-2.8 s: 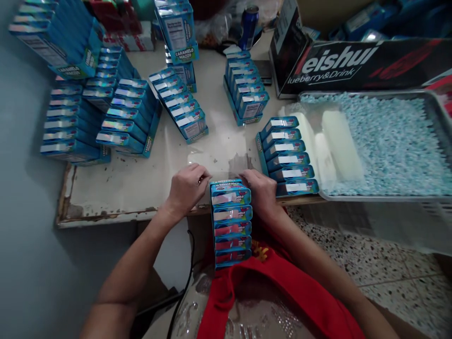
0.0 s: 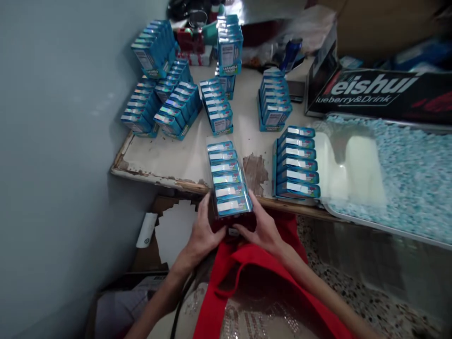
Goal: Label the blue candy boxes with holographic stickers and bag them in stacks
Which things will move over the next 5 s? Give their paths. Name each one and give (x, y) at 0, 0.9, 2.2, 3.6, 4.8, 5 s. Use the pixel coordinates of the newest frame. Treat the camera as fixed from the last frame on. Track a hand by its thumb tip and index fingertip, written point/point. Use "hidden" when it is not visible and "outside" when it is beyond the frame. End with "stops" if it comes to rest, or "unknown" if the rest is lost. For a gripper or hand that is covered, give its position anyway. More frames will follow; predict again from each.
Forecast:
stack of blue candy boxes: (229, 179) (232, 177) (126, 150) stops
stack of blue candy boxes: (296, 164) (296, 164) (296, 164) (255, 185) (252, 211) (252, 211)
clear plastic bag: (229, 175) (232, 175) (126, 152) stops
clear plastic bag: hidden hidden hidden hidden (260, 127) (255, 139)
left hand: (228, 219)/(212, 194) (216, 198)/(213, 187) unknown
right hand: (238, 218)/(247, 189) (255, 204)/(251, 179) (345, 194)/(333, 176) (344, 188)/(332, 181) (256, 148)/(261, 150) (254, 155)/(260, 154)

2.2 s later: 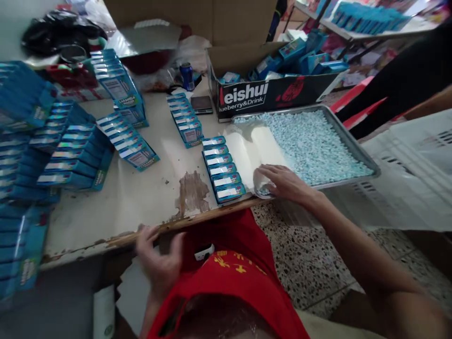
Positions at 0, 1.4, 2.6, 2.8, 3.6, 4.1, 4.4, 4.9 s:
stack of blue candy boxes: (223, 169) (197, 213) (206, 237) (206, 237) (206, 237) (202, 229) stops
clear plastic bag: hidden hidden (179, 156) (182, 167) (207, 170) (207, 166) (202, 159) (195, 156)
right hand: (269, 182)/(256, 171) (267, 177)/(258, 175) (185, 175)/(190, 175) (188, 181)/(194, 178) (224, 195)/(225, 199) (224, 189)/(224, 199) (221, 204)/(217, 211) (216, 212)/(211, 214)

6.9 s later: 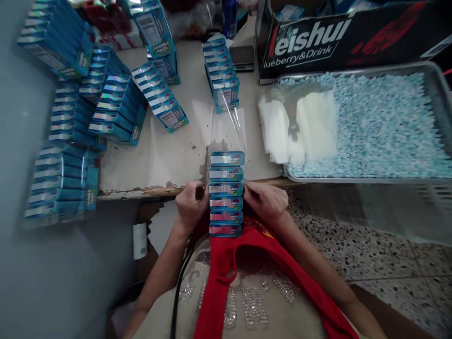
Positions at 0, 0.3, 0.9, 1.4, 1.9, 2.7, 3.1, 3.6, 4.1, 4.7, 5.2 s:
stack of blue candy boxes: (227, 194) (226, 195) (224, 193) (226, 193) (223, 189) (221, 187) (221, 187) (221, 187) (220, 189) (223, 181) (225, 169)
clear plastic bag: (227, 141) (227, 144) (220, 142) (222, 147) (219, 142) (218, 137) (219, 149) (219, 150) (219, 156) (222, 173) (223, 168)
left hand: (207, 187)/(206, 188) (205, 193)/(209, 187) (202, 180)/(204, 186) (204, 185)/(206, 180) (201, 174)/(206, 175) (199, 188)/(201, 181) (201, 190)/(191, 176) (203, 183)/(199, 180) (205, 195)/(203, 203) (221, 226)/(212, 207) (201, 217)/(197, 184)
right hand: (246, 188)/(243, 188) (245, 183)/(246, 193) (241, 178)/(242, 188) (237, 178)/(240, 185) (231, 168)/(239, 180) (232, 185)/(233, 185) (240, 190)/(241, 177) (237, 184)/(236, 187) (239, 196)/(241, 204) (240, 217)/(241, 196) (237, 210)/(242, 181)

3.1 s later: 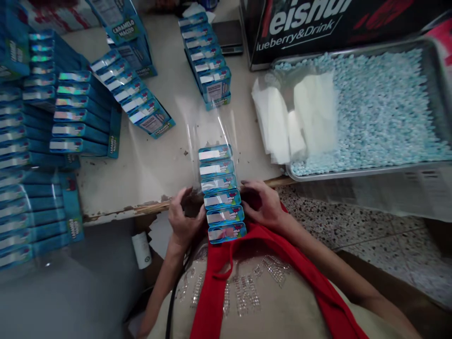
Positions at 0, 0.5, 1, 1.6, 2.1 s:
stack of blue candy boxes: (221, 194) (221, 193) (221, 196) (225, 189) (224, 178)
clear plastic bag: (215, 155) (215, 156) (215, 163) (222, 182) (223, 176)
left hand: (200, 202)/(188, 189) (202, 195)/(197, 191) (207, 209)/(205, 215) (230, 241)/(216, 220) (207, 234)/(196, 198)
right hand: (243, 198)/(243, 185) (240, 192)/(239, 195) (244, 205)/(246, 213) (247, 227)/(245, 205) (242, 217)/(245, 189)

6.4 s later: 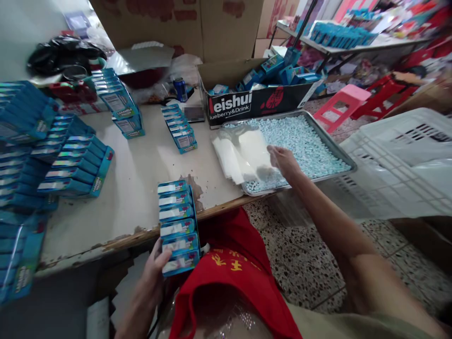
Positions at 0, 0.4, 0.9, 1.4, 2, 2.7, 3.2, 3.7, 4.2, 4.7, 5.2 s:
stack of blue candy boxes: hidden (190, 242) (190, 242) (190, 242) (182, 235) (184, 235) (186, 236) (186, 236) (187, 236) (188, 238) (190, 239)
clear plastic bag: (260, 155) (176, 155) (172, 173) (178, 181) (163, 187) (163, 169) (162, 169) (161, 174) (164, 173) (164, 177) (173, 194)
right hand: (265, 142)/(276, 156) (183, 157)/(198, 164) (177, 183)/(179, 186) (194, 193)/(196, 196) (186, 199)/(185, 203) (187, 207)/(183, 209) (194, 209)/(188, 213) (193, 210)/(186, 212) (193, 204)/(191, 206) (197, 216)/(195, 218) (209, 235)/(210, 240)

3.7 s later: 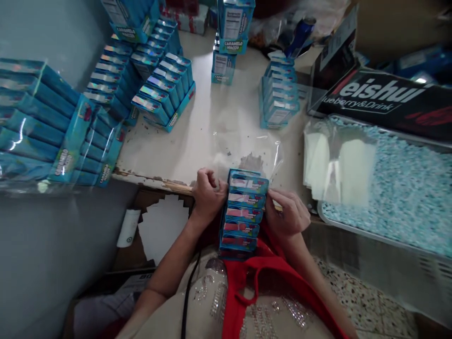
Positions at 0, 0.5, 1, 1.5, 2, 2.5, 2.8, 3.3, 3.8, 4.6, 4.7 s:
stack of blue candy boxes: (243, 212) (239, 210) (238, 213) (238, 213) (245, 214) (252, 177) (254, 177) (263, 188) (263, 188) (272, 186) (274, 187)
clear plastic bag: (254, 137) (250, 136) (248, 140) (246, 163) (253, 190) (254, 175) (256, 175) (265, 185) (266, 186) (276, 183) (277, 184)
left hand: (218, 179)/(217, 178) (221, 182)/(220, 184) (218, 193)/(217, 196) (219, 214)/(216, 217) (233, 238)/(234, 240) (239, 223)/(223, 186) (247, 217)/(226, 180) (244, 209)/(238, 193) (257, 190)/(250, 194) (275, 201)/(265, 203) (274, 199)/(264, 203)
right hand: (269, 196)/(266, 196) (267, 188)/(262, 188) (266, 202)/(260, 202) (265, 225)/(260, 228) (265, 245)/(263, 237) (261, 226)/(277, 194) (253, 220)/(271, 190) (280, 218)/(282, 201) (276, 201)/(275, 204) (289, 198)/(279, 201) (288, 196)/(278, 201)

